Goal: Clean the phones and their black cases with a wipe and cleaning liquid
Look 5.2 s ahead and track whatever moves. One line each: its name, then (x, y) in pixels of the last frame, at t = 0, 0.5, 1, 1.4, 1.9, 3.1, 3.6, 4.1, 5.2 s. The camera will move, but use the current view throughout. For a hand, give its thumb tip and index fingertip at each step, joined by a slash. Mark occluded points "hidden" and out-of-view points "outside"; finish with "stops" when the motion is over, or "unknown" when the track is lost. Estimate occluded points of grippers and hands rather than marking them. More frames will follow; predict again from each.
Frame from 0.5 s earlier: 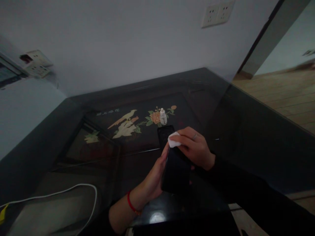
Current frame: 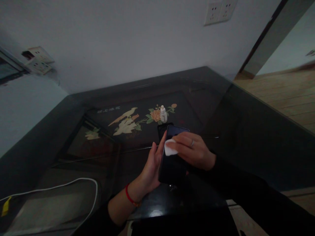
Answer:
dark blue smartphone: (174, 155) (175, 153) (175, 152) (174, 154) (173, 151) (163, 143) (162, 143) (174, 155) (168, 148)
white wipe: (170, 147) (163, 164) (160, 170) (172, 140) (167, 153) (168, 157) (167, 170) (178, 132) (169, 168)
left hand: (156, 140)/(167, 133) (154, 140)/(168, 135) (152, 139)/(167, 134) (151, 138)/(167, 133) (150, 137)/(166, 132) (144, 134)/(156, 127) (144, 133)/(155, 126) (154, 139)/(169, 132) (149, 135)/(161, 129)
right hand: (174, 147)/(168, 146) (167, 158)/(162, 157) (165, 166)/(160, 164) (174, 143)/(167, 143) (170, 154)/(163, 154) (171, 159)/(164, 159) (172, 162)/(165, 163) (179, 135)/(173, 136) (173, 163)/(167, 162)

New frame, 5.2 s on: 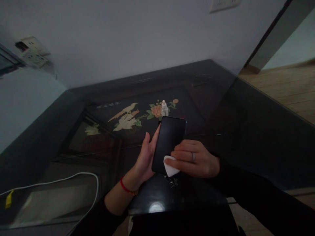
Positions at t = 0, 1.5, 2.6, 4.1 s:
dark blue smartphone: (170, 144) (167, 142) (178, 149) (168, 145)
white wipe: (170, 166) (164, 182) (162, 178) (179, 136)
left hand: (150, 131)/(162, 125) (147, 131)/(159, 124) (157, 135)/(174, 131) (150, 131)/(161, 124)
right hand: (175, 160)/(169, 160) (167, 177)/(163, 176) (167, 169)/(162, 168) (182, 138)/(174, 138)

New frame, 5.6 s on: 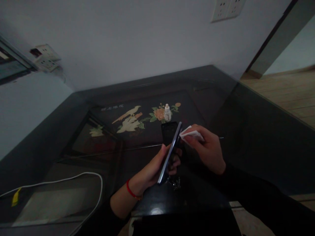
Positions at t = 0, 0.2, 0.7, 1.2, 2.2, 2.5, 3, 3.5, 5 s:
dark blue smartphone: (170, 153) (172, 157) (178, 162) (180, 164) (169, 153) (172, 156) (181, 162) (170, 151) (177, 157)
white wipe: (190, 133) (187, 134) (188, 128) (183, 131) (181, 138) (185, 133) (173, 148) (176, 145) (169, 159)
left hand: (165, 144)/(182, 146) (165, 141)/(184, 147) (165, 140)/(179, 137) (168, 142)/(182, 140) (150, 135)/(168, 130) (154, 135)/(171, 131) (164, 140)/(184, 141) (150, 135)/(166, 130) (160, 140)/(176, 137)
right hand: (184, 137)/(181, 138) (183, 136)/(180, 137) (183, 129)/(182, 129) (182, 136)/(177, 136) (184, 139)/(177, 138) (186, 135)/(179, 135) (176, 148)/(169, 148) (179, 145)/(174, 145) (171, 163)/(166, 163)

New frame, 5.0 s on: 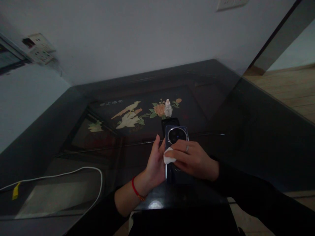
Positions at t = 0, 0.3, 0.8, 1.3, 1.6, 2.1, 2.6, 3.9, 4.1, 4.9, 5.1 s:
dark blue smartphone: (177, 153) (175, 151) (168, 147) (166, 144) (166, 146) (166, 146) (174, 150) (168, 145) (166, 144) (180, 162) (181, 163)
white wipe: (169, 156) (170, 158) (174, 152) (173, 162) (175, 157) (177, 150) (173, 152) (169, 180) (176, 149) (183, 131) (175, 146)
left hand: (160, 136)/(176, 134) (157, 134)/(174, 130) (152, 131)/(168, 126) (149, 128)/(168, 124) (150, 128)/(168, 125) (150, 128)/(166, 124) (158, 133)/(173, 129) (150, 128)/(166, 123) (148, 128)/(163, 123) (166, 137)/(183, 135) (167, 139)/(186, 138)
right hand: (171, 160)/(165, 160) (172, 160)/(167, 160) (176, 155)/(170, 155) (176, 161)/(169, 162) (177, 158)/(171, 158) (178, 153)/(172, 153) (176, 153)/(170, 152) (173, 170)/(168, 169) (177, 155)/(171, 155) (182, 134)/(177, 135) (177, 146)/(171, 147)

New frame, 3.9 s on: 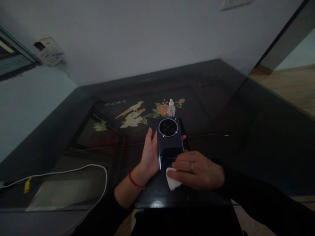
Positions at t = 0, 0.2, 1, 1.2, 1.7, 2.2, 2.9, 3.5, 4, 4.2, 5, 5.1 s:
dark blue smartphone: (171, 144) (169, 143) (183, 162) (184, 162) (173, 149) (185, 166) (175, 151) (183, 157) (181, 157) (180, 154) (177, 151) (177, 152)
white wipe: (172, 179) (179, 148) (186, 131) (178, 145) (188, 132) (181, 143) (195, 127) (181, 145) (184, 139) (186, 136) (191, 130) (184, 143)
left hand: (153, 127)/(169, 122) (151, 127)/(166, 123) (170, 136)/(186, 135) (171, 138)/(189, 138) (154, 130)/(172, 126) (172, 139)/(196, 145) (156, 131)/(175, 126) (166, 135)/(183, 131) (165, 134)/(182, 130) (162, 133)/(181, 130) (158, 132)/(175, 127) (158, 131)/(175, 127)
right hand: (176, 169)/(171, 168) (180, 154)/(174, 154) (185, 134)/(181, 134) (180, 146)/(174, 146) (189, 134)/(183, 134) (182, 143)/(177, 142) (194, 131)/(187, 130) (185, 144)/(178, 143) (186, 141)/(180, 139) (188, 139)/(181, 137) (190, 136)/(182, 134) (186, 143)/(179, 140)

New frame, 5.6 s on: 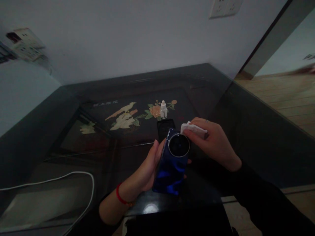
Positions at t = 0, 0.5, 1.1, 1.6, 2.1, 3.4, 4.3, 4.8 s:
dark blue smartphone: (173, 162) (173, 163) (168, 153) (176, 164) (168, 152) (174, 162) (171, 160) (166, 159)
white wipe: (192, 129) (176, 149) (189, 134) (180, 142) (178, 152) (197, 124) (199, 121) (194, 131)
left hand: (159, 139)/(176, 135) (162, 138)/(179, 136) (148, 133)/(168, 128) (163, 140)/(179, 136) (148, 134)/(167, 129) (159, 139)/(180, 138) (155, 136)/(177, 135) (155, 135)/(174, 134)
right hand: (184, 130)/(188, 136) (175, 149)/(171, 148) (185, 135)/(181, 134) (177, 141)/(174, 139) (177, 149)/(174, 148) (188, 125)/(189, 129) (186, 125)/(189, 129) (187, 135)/(182, 134)

